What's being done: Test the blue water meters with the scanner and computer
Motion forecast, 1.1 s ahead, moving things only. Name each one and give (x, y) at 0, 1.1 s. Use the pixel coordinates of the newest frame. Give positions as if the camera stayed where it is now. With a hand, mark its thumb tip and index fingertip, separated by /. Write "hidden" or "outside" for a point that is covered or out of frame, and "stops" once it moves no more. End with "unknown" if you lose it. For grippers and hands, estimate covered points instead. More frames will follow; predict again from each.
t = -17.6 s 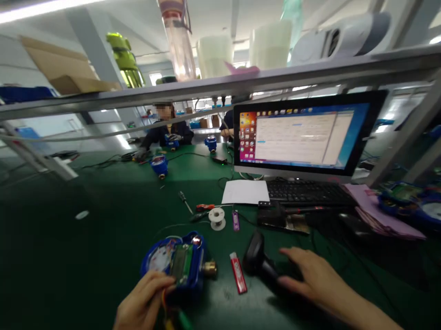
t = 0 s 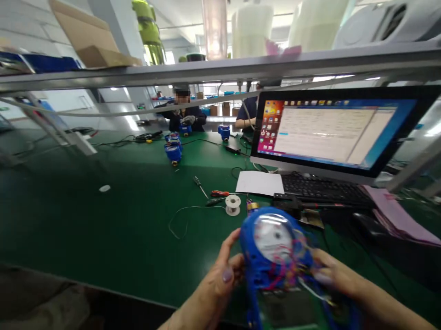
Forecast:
blue water meter: (283, 270) (207, 233)
left hand: (228, 261)/(234, 230) (190, 215)/(195, 211)

